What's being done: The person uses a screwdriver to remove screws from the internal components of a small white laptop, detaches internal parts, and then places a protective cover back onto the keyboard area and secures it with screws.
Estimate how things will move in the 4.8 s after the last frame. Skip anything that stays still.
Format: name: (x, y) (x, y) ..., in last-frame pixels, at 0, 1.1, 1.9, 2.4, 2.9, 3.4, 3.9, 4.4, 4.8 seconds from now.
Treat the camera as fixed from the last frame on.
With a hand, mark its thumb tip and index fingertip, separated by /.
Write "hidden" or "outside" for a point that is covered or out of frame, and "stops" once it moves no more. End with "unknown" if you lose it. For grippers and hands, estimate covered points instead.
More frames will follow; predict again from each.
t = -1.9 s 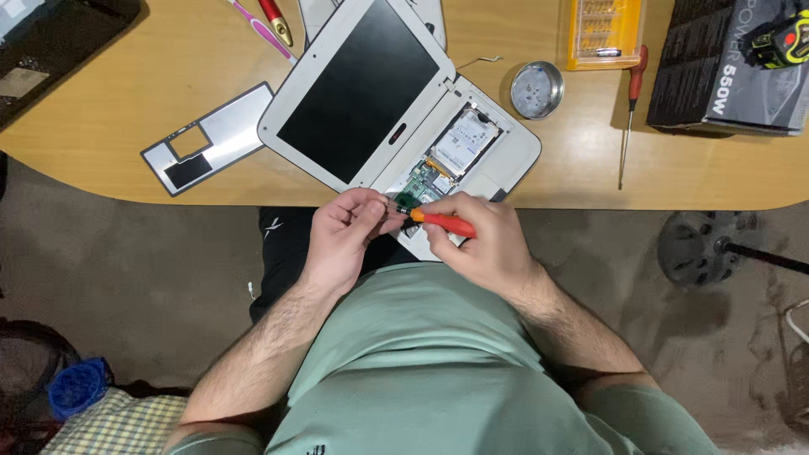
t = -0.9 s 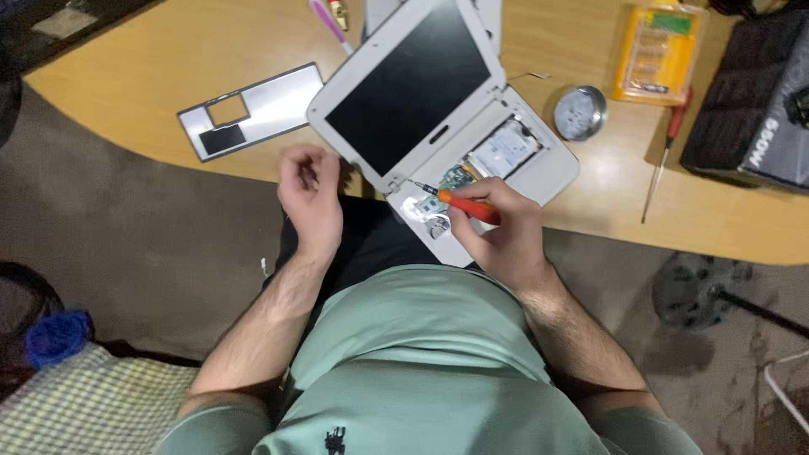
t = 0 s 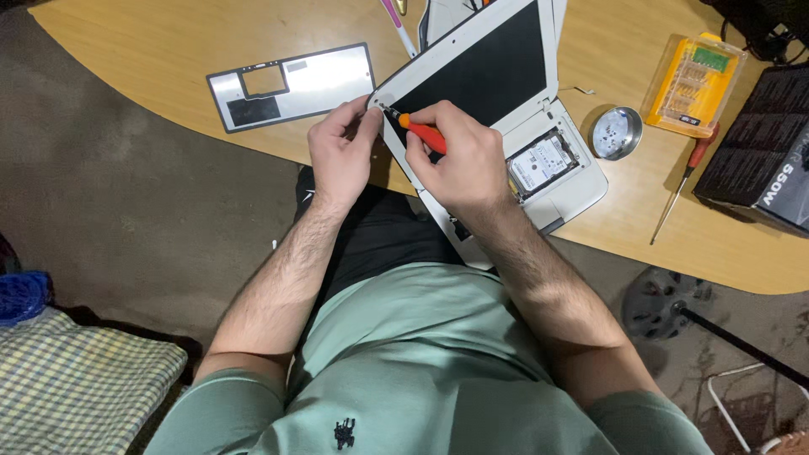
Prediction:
right hand: (410, 135)/(416, 119) (408, 131)/(413, 122) (419, 132)/(422, 126) (412, 138)/(426, 135) (410, 135)/(401, 115) (405, 133)/(422, 133) (419, 146)/(431, 132) (415, 143)/(438, 135) (419, 150)/(435, 140)

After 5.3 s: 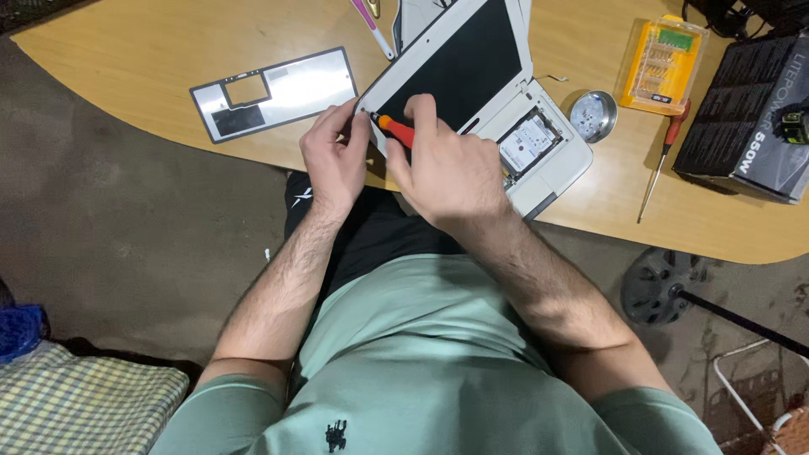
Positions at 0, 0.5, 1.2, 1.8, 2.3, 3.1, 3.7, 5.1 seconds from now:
short orange-red screwdriver: (394, 129) (391, 128) (395, 134) (396, 136) (391, 130) (397, 133) (398, 138) (424, 150)
right hand: (395, 136)/(412, 119) (403, 136)/(419, 136) (402, 148)/(415, 132) (399, 148)/(408, 136) (402, 130)/(420, 140) (396, 143)/(414, 141) (397, 152)/(408, 140) (414, 149)/(432, 154)

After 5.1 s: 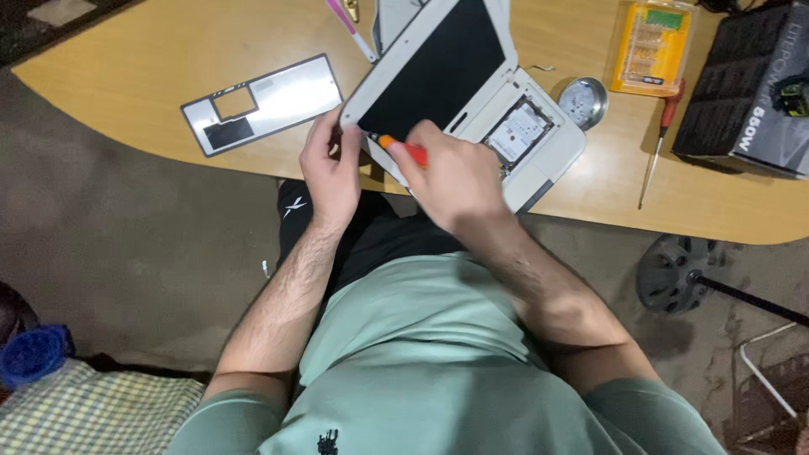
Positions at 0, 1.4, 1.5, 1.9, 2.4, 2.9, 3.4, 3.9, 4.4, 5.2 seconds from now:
small white laptop: (459, 119) (427, 99) (426, 95) (436, 88) stops
short orange-red screwdriver: (397, 148) (526, 197) (523, 196) (532, 177) (540, 150) (538, 143) (547, 148) stops
grey metal cover plate with cutout: (262, 105) (262, 105) (262, 105) (262, 105) (262, 105) (260, 109) (206, 148) (434, 156) (434, 146) (441, 140)
left hand: (350, 125)/(349, 103) (351, 26)/(344, 14) (344, 31)/(341, 15) (345, 11)/outside outside (285, 141)/(238, 92) (277, 186)/(240, 124) (368, 174)/(368, 167) (360, 162)/(357, 154) (423, 87)/(407, 70)
right hand: (395, 148)/(415, 152) (506, 205)/(519, 214) (513, 201)/(507, 193) (535, 185)/(523, 194) (540, 156)/(553, 147) (516, 176)/(533, 159) (460, 218)/(451, 202) (502, 164)/(515, 148) (487, 166)/(510, 130) (466, 210)/(475, 189)

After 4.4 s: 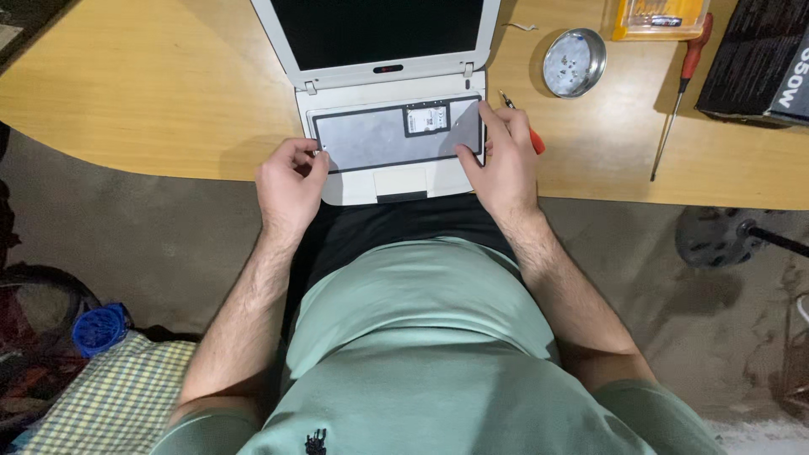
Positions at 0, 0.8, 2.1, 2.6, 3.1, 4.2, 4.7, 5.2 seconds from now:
short orange-red screwdriver: (530, 131) (530, 131) (530, 131) (530, 131) (530, 131) (533, 130) (610, 120) (625, 101)
grey metal cover plate with cutout: (398, 134) (371, 149) (399, 133) (405, 128) (415, 132) (392, 131) stops
left hand: (322, 158)/(318, 149) (337, 92)/(310, 79) (404, 164)/(412, 108) (399, 160)/(411, 112) (407, 155)/(424, 125) (447, 145)/(477, 125) (436, 155)/(467, 130) (432, 152)/(465, 128)
right hand: (462, 149)/(484, 106) (416, 219)/(427, 193) (465, 164)/(468, 145) (463, 179)/(465, 146) (463, 188)/(462, 149) (532, 138)/(541, 130) (634, 114)/(619, 114) (609, 92)/(635, 101)

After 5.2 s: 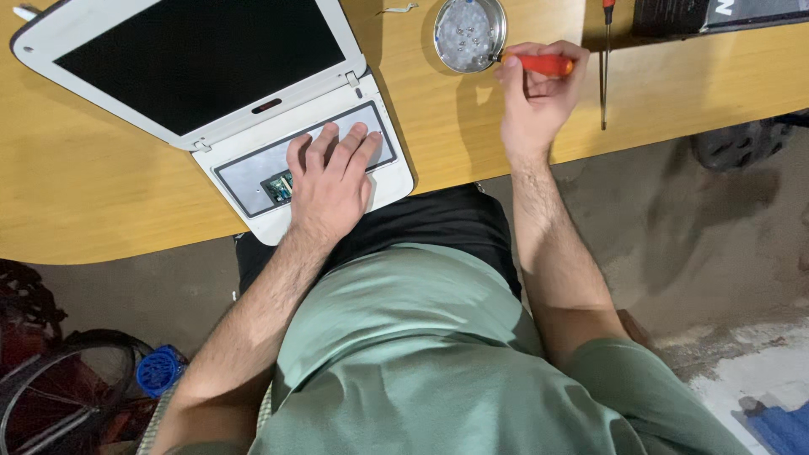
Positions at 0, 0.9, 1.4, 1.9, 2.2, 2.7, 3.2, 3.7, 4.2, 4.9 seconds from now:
short orange-red screwdriver: (532, 63) (453, 116) (429, 114) (430, 115) (428, 116) (430, 117) (427, 122) (429, 122) (391, 148) (373, 143)
left hand: (352, 169)/(374, 137) (357, 164)/(376, 143) (361, 162)/(374, 141) (360, 164)/(375, 144) (358, 162)/(375, 143) (364, 167)/(378, 137) stops
right hand: (514, 55)/(544, 58) (436, 118)/(458, 104) (410, 118)/(432, 104) (410, 120)/(432, 107) (409, 120)/(431, 107) (410, 120)/(432, 107) (405, 126)/(429, 113) (410, 125)/(434, 111) (388, 145)/(378, 137) (393, 135)/(385, 145)

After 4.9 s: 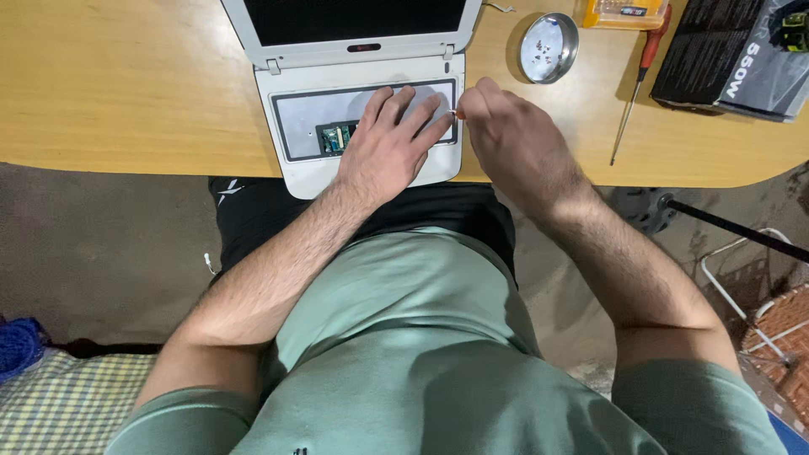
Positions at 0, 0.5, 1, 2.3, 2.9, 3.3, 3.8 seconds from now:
right hand: (480, 113)/(472, 119) (494, 105)/(488, 129) (478, 105)/(472, 114) (449, 107)/(472, 104) (482, 104)/(495, 106) (473, 103)/(489, 101) (457, 109)/(489, 116)

